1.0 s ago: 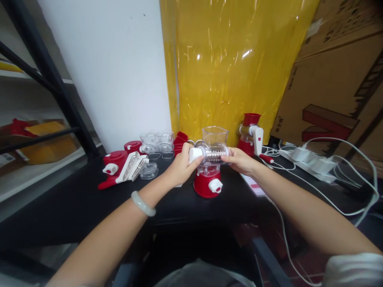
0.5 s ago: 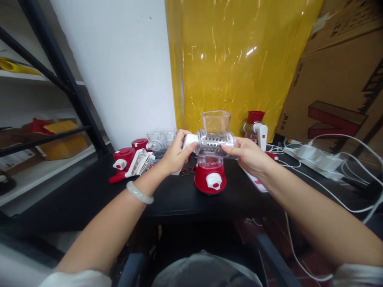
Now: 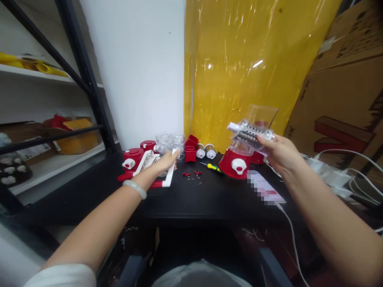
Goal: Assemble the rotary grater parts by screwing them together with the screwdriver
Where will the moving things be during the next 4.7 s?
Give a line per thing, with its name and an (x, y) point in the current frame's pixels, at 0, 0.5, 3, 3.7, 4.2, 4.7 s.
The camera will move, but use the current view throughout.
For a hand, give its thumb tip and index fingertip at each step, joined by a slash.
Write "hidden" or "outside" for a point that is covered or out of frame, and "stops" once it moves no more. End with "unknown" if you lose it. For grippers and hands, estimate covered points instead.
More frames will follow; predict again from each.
metal grater drum with white end: (251, 134) (231, 152) hidden hidden hidden hidden
clear plastic grater housing: (254, 130) (233, 146) (224, 150) stops
red grater base with white knob: (235, 164) (223, 179) (215, 180) stops
left hand: (182, 149)/(176, 154) (185, 158)/(182, 161) (215, 174)/(211, 161) (212, 174)/(207, 164) (213, 172)/(208, 167) (215, 175)/(207, 175)
right hand: (254, 136)/(257, 133) (235, 153)/(236, 149) unknown

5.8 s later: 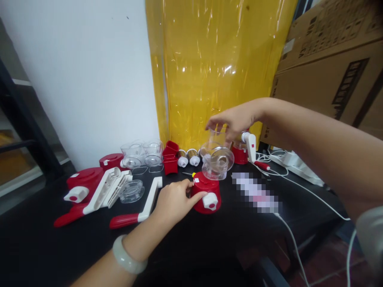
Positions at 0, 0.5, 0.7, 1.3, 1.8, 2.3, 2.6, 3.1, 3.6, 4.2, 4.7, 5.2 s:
clear plastic grater housing: (217, 155) (227, 150) (222, 149) (219, 151) stops
red grater base with white knob: (206, 194) (205, 193) (205, 192) (205, 192) (194, 175) (139, 155) (117, 134) (94, 137) (105, 153) (108, 155) (108, 151) (108, 151)
left hand: (204, 192)/(192, 193) (205, 192)/(194, 178) (205, 193)/(193, 177) (207, 192)/(195, 172) (194, 173)/(180, 154) (123, 147)/(126, 127) (116, 143)/(102, 125) (101, 141)/(78, 132) (118, 150)/(92, 149) (120, 150)/(98, 153) (148, 158)/(133, 152) (164, 189)/(153, 188)
right hand: (218, 141)/(210, 128) (234, 147)/(221, 139) (228, 147)/(216, 139) (221, 147)/(210, 138) (197, 140)/(193, 132) (143, 167)/(139, 133) (117, 151)/(130, 114) (130, 154)/(139, 117) (194, 165)/(194, 160) (193, 166)/(193, 166) (197, 177)/(202, 174) (198, 180)/(201, 176)

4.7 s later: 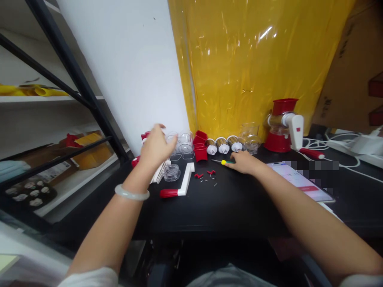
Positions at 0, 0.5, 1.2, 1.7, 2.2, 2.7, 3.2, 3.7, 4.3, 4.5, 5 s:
white crank handle with red grip: (184, 184) (186, 185) (186, 169) (189, 172) (190, 172) (190, 173) (191, 176) (191, 176) (195, 170) (196, 173) (197, 180)
yellow and green screwdriver: (226, 163) (226, 163) (229, 145) (228, 149) (227, 150) (225, 150) (223, 153) (220, 153) (216, 148) (216, 153) (218, 157)
left hand: (180, 145)/(169, 141) (195, 172)/(186, 170) (191, 157)/(187, 152) (193, 160)/(192, 153) (194, 161)/(194, 155) (194, 162)/(194, 156) (196, 163)/(196, 159) (196, 164)/(196, 159) (195, 139)/(200, 152) unknown
right hand: (226, 163)/(231, 160) (227, 166)/(230, 162) (231, 140)/(237, 148) (228, 145)/(233, 151) (227, 146)/(232, 151) (225, 144)/(228, 145) (225, 144)/(229, 149) (224, 148)/(226, 147) (223, 135)/(224, 144) (224, 141)/(225, 151) (226, 148)/(226, 151)

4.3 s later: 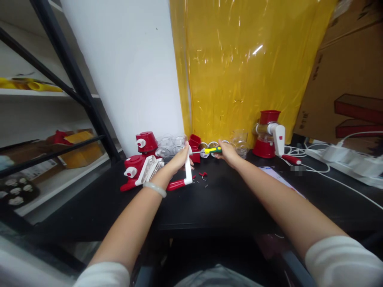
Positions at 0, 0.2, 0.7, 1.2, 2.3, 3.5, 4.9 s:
white crank handle with red grip: (189, 172) (189, 175) (189, 182) (190, 182) (187, 180) (187, 181) (189, 183)
yellow and green screwdriver: (208, 151) (208, 156) (209, 160) (211, 158) stops
right hand: (216, 141)/(217, 148) (216, 145)/(217, 155) (218, 153)/(218, 156) (222, 151)/(223, 152) (217, 150)/(218, 154) (219, 148)/(219, 152) (222, 147)/(223, 154)

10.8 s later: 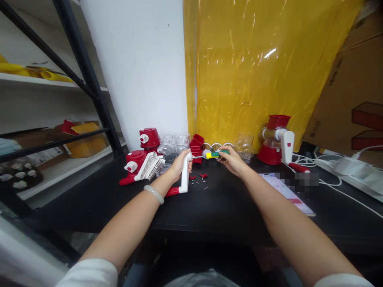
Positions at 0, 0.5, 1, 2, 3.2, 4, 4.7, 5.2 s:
right hand: (218, 152)/(221, 150) (219, 150)/(220, 158) (219, 150)/(220, 153) (219, 148)/(219, 159) (221, 148)/(217, 157) (221, 150)/(220, 151) (221, 148)/(221, 154) (221, 149)/(222, 146)

